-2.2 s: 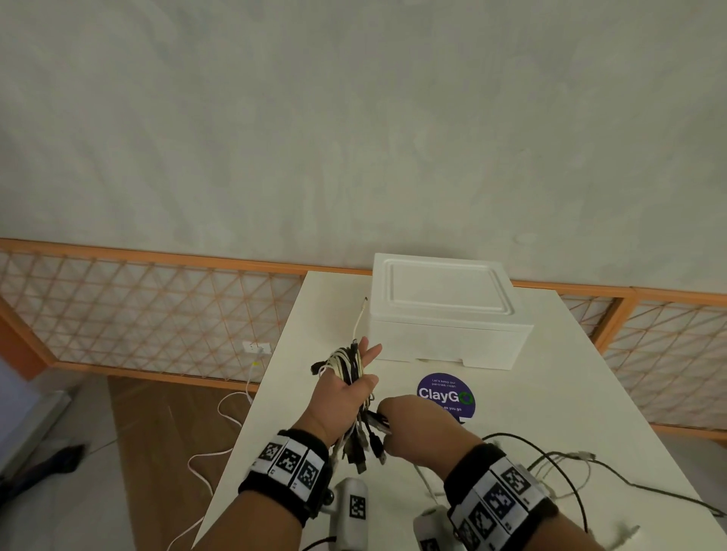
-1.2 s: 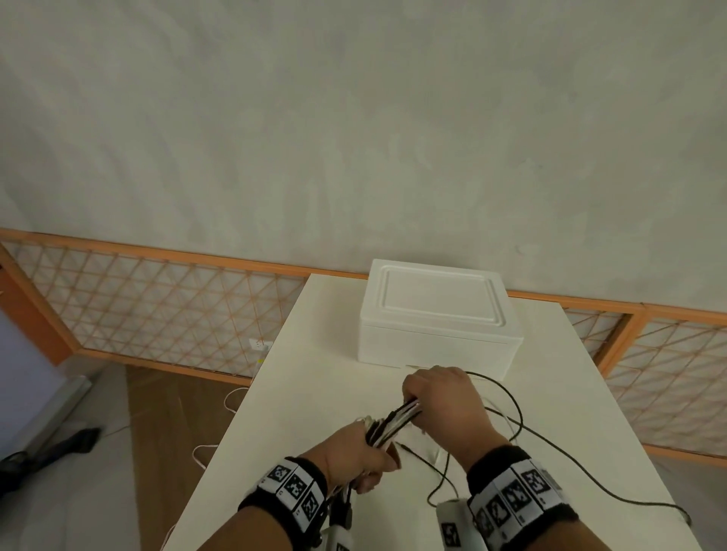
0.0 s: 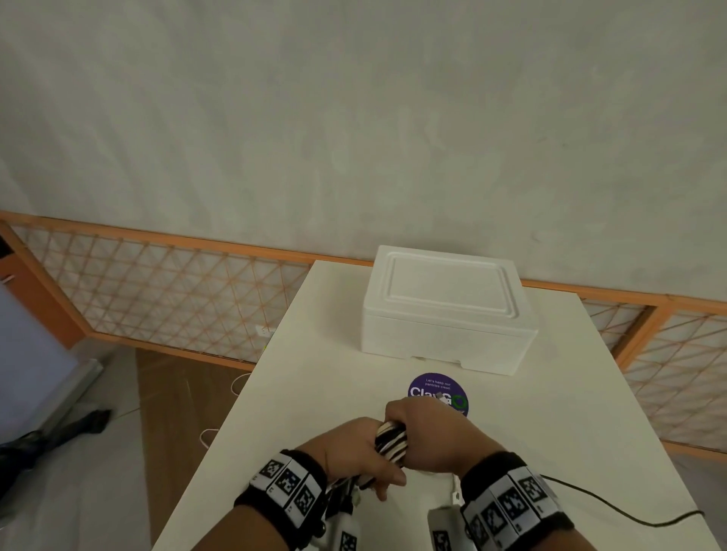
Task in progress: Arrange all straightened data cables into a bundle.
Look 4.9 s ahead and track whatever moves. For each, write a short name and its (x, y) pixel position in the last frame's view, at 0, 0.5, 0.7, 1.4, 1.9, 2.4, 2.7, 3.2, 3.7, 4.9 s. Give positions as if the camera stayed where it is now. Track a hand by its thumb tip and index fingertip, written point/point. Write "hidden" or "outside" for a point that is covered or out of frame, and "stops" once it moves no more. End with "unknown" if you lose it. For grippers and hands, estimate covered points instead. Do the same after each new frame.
bundle of black and white data cables: (387, 444) (377, 430) (362, 428) (357, 420) (354, 424) (362, 437) (337, 419) (353, 426) (374, 429) (359, 389)
left hand: (403, 481)/(401, 471) (381, 440)/(383, 423) (356, 431)/(347, 424) (351, 420)/(333, 423) (348, 420)/(331, 430) (361, 443)/(367, 425) (332, 417)/(320, 416) (348, 420)/(331, 422) (375, 434)/(375, 418) (350, 375)/(340, 394)
right hand: (389, 446)/(396, 437) (392, 429)/(392, 407) (422, 444)/(415, 412) (453, 439)/(452, 431) (497, 459)/(513, 400) (405, 421)/(401, 428) (459, 407)/(460, 415) (472, 433)/(499, 369) (376, 395)/(371, 378) (387, 397)/(373, 392)

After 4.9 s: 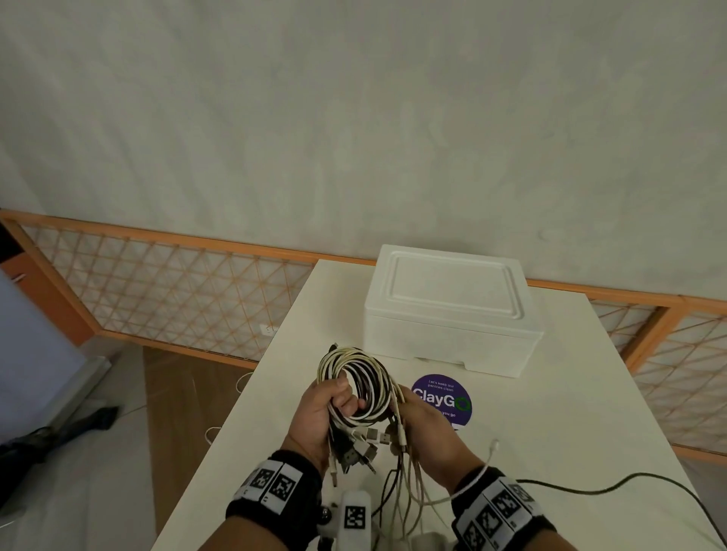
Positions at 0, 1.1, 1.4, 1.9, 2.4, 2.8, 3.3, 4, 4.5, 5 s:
bundle of black and white data cables: (358, 391) (355, 382) (354, 378) (348, 379) (360, 377) (360, 370) (359, 369) (329, 369) (350, 384) (350, 440)
left hand: (349, 377)/(338, 397) (351, 374)/(366, 354) (357, 374)/(366, 348) (351, 369)/(356, 360) (371, 373)/(364, 368) (377, 370)/(362, 360) (380, 375)/(362, 359) (351, 371)/(327, 358) (364, 392)/(351, 371) (382, 425)/(383, 419)
right hand: (387, 399)/(373, 394) (361, 422)/(360, 384) (358, 419)/(363, 381) (381, 429)/(375, 401) (387, 430)/(380, 417) (388, 443)/(380, 417) (371, 443)/(379, 447) (351, 470)/(351, 444) (364, 447)/(355, 434) (358, 420)/(349, 404)

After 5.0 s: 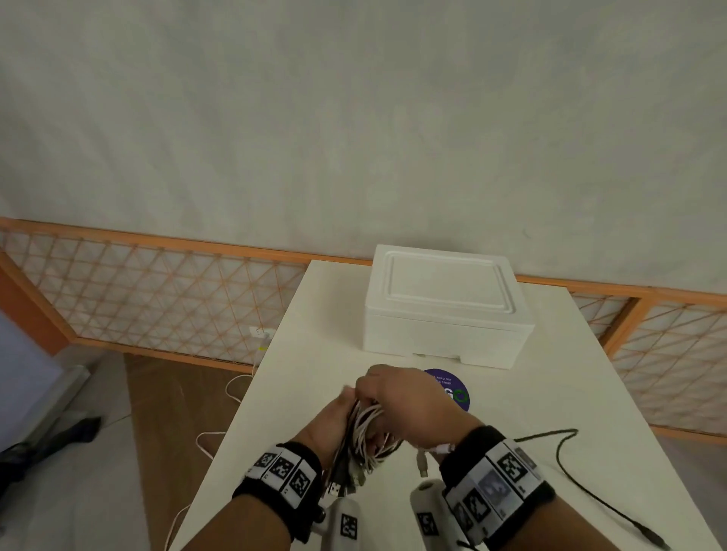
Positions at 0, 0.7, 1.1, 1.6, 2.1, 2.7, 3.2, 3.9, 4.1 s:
bundle of black and white data cables: (367, 435) (346, 406) (359, 416) (381, 439) (375, 416) (372, 412) (378, 417) (369, 403) (366, 398)
left hand: (398, 419)/(394, 414) (338, 416)/(344, 400) (354, 418)/(364, 400) (376, 450)/(391, 429) (374, 413)/(380, 398) (371, 404)/(372, 397) (375, 416)/(383, 398) (363, 392)/(363, 399) (358, 388)/(349, 405)
right hand: (374, 416)/(363, 401) (466, 413)/(455, 401) (368, 397)/(347, 377) (367, 385)/(366, 379) (389, 369)/(380, 363) (391, 366)/(383, 363) (403, 370)/(394, 367) (393, 364)/(381, 352) (393, 362)/(378, 349)

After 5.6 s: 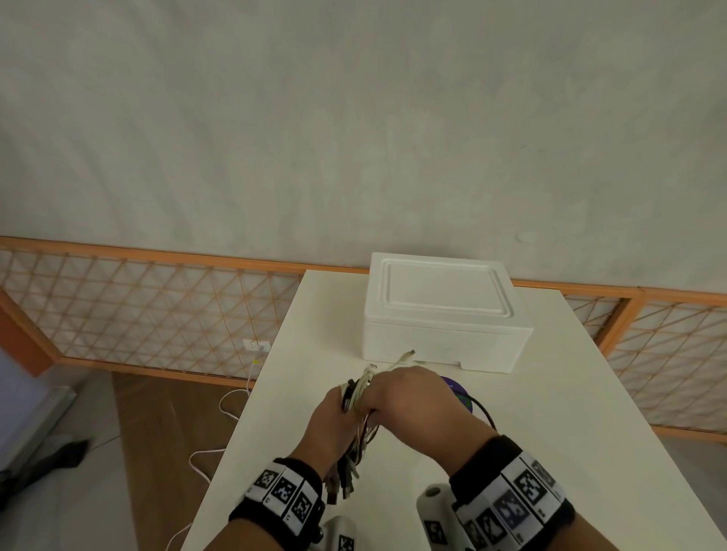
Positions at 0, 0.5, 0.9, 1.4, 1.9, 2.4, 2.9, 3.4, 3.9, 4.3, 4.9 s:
bundle of black and white data cables: (358, 420) (380, 420) (381, 423) (345, 385) (338, 389) (339, 389) (337, 385) (337, 390) (348, 388) (335, 378) (333, 377)
left hand: (377, 391)/(363, 404) (387, 424)/(384, 393) (384, 422)/(385, 405) (341, 374)/(326, 395) (328, 369)/(320, 392) (327, 366)/(321, 388) (339, 370)/(348, 374) (335, 371)/(340, 392) (344, 375)/(336, 397) (322, 367)/(315, 390) (318, 359)/(311, 382)
right hand: (377, 420)/(369, 417) (376, 389)/(375, 381) (389, 371)/(381, 361) (402, 395)/(386, 382) (368, 433)/(357, 426) (371, 405)/(365, 398) (359, 397)/(363, 401) (370, 462)/(375, 443) (352, 440)/(343, 420) (369, 406)/(365, 399) (373, 415)/(368, 410)

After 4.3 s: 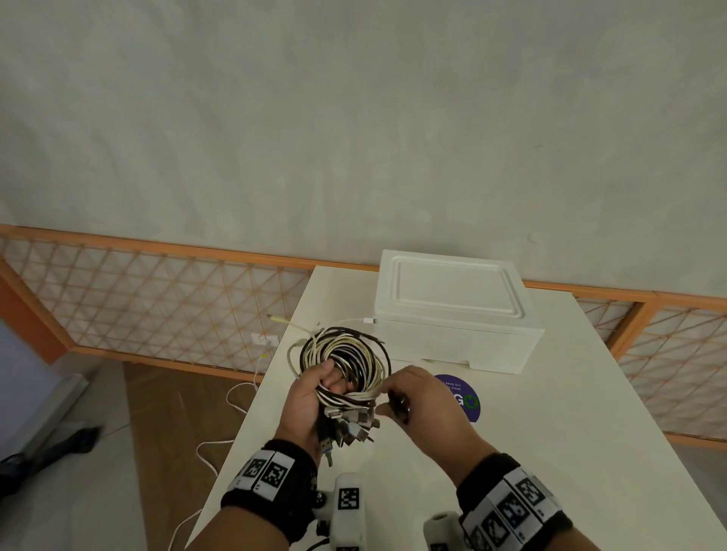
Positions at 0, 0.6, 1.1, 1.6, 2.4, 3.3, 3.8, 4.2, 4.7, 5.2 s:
bundle of black and white data cables: (345, 373) (343, 371) (351, 374) (342, 369) (345, 367) (381, 372) (402, 414) (421, 395) (432, 384) (421, 376)
left hand: (333, 361)/(325, 383) (329, 353)/(322, 376) (346, 362)/(339, 385) (331, 355)/(326, 379) (353, 357)/(343, 377) (397, 398)/(386, 383) (397, 456)/(416, 436) (415, 446)/(400, 371) (434, 398)/(421, 389) (372, 391)/(398, 376)
right hand: (379, 402)/(375, 394) (382, 411)/(378, 405) (372, 395)/(374, 396) (375, 421)/(354, 400) (361, 406)/(363, 407) (371, 388)/(385, 394) (400, 393)/(392, 408) (425, 382)/(429, 391) (436, 365)/(445, 379) (437, 359)/(426, 368)

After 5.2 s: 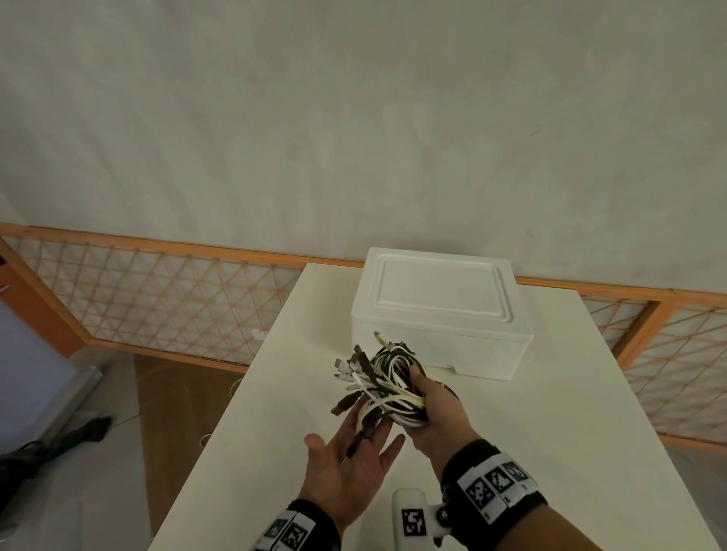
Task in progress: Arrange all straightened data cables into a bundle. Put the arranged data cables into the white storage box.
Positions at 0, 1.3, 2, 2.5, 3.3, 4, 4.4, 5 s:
bundle of black and white data cables: (389, 386) (362, 388) (332, 382) (303, 365) (360, 313) (388, 344) (401, 359) (407, 373)
white storage box drawer: (440, 349) (440, 349) (440, 349) (441, 389) (429, 406) stops
left hand: (320, 407)/(362, 387) (359, 396)/(365, 394) (331, 390)/(332, 388) (305, 367)/(300, 361) (359, 321)/(360, 309) (388, 354)/(389, 344) (393, 355)/(353, 323) (372, 377)/(375, 371)
right hand: (405, 369)/(396, 377) (370, 378)/(375, 380) (417, 359)/(413, 368) (437, 409)/(431, 405) (391, 296)/(360, 319) (399, 344)/(398, 340) (411, 360)/(403, 348) (409, 369)/(408, 361)

